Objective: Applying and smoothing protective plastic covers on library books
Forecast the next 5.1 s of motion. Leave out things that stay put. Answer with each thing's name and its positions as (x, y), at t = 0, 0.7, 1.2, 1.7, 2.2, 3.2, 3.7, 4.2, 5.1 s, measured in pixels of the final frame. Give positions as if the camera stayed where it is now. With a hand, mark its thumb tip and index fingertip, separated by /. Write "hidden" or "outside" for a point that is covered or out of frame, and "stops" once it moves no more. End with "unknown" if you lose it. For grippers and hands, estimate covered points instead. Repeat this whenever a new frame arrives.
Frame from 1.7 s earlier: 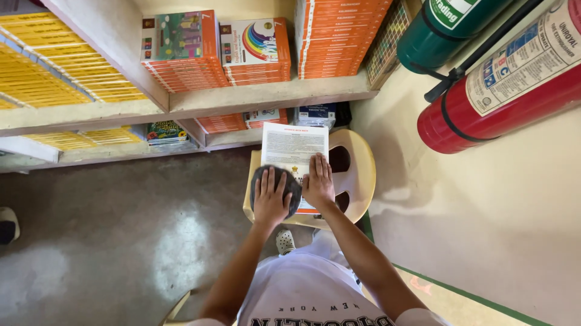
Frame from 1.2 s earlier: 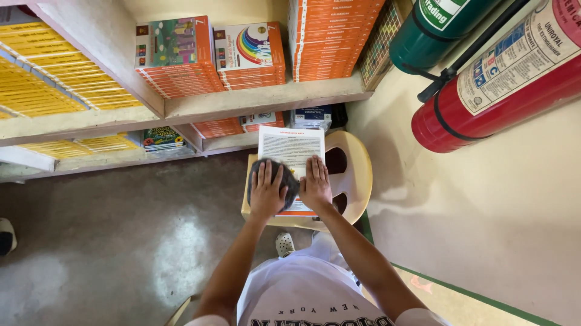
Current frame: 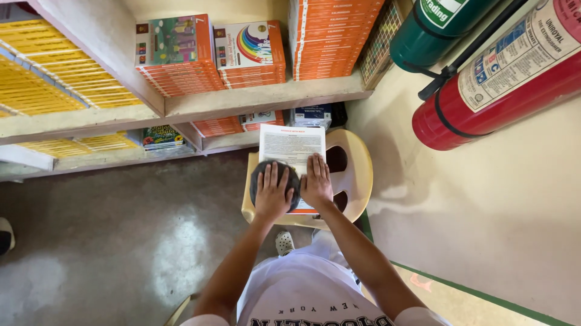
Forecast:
dark gray wiping cloth: (275, 187) (278, 194) (278, 150) (278, 152) (275, 202) (277, 144) (276, 194) (275, 191) (279, 156)
left hand: (293, 189)/(288, 168) (295, 196)/(291, 175) (296, 152)/(289, 134) (295, 154)/(288, 135) (293, 205)/(288, 183) (294, 146)/(288, 127) (296, 195)/(291, 174) (291, 192)/(288, 172) (295, 158)/(289, 139)

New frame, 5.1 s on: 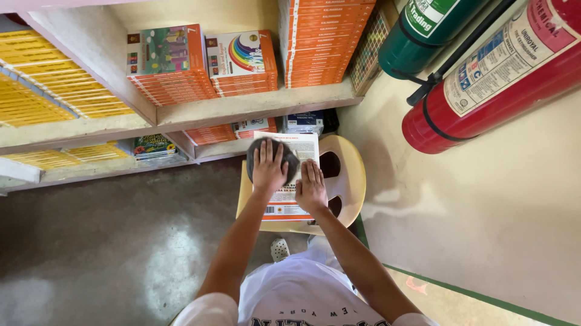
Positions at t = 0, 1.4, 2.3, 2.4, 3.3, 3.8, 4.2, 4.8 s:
dark gray wiping cloth: (272, 162) (271, 146) (266, 200) (266, 188) (263, 157) (268, 206) (270, 172) (271, 158)
left hand: (288, 164)/(282, 144) (287, 145)/(280, 127) (281, 200)/(269, 180) (280, 187)/(268, 167) (277, 155)/(269, 135) (284, 209)/(283, 189) (285, 172)/(282, 154) (288, 160)/(282, 141)

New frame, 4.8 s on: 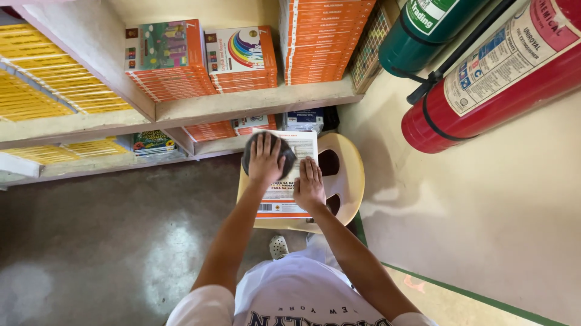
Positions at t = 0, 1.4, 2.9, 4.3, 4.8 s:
dark gray wiping cloth: (269, 156) (268, 146) (278, 159) (269, 196) (281, 152)
left hand: (285, 157)/(280, 139) (284, 144)/(275, 125) (296, 159)/(294, 142) (286, 196)/(281, 176) (298, 152)/(292, 132)

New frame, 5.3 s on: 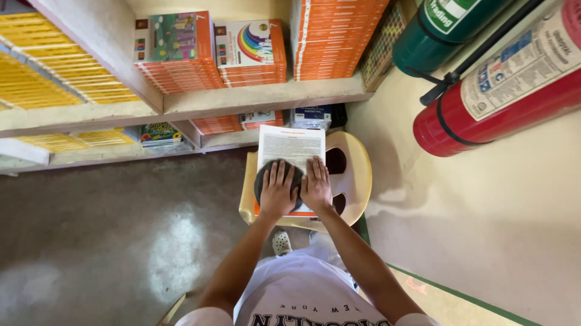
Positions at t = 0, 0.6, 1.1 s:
dark gray wiping cloth: (279, 186) (274, 188) (275, 141)
left hand: (298, 189)/(293, 167) (290, 190)/(288, 169) (290, 141)/(285, 121)

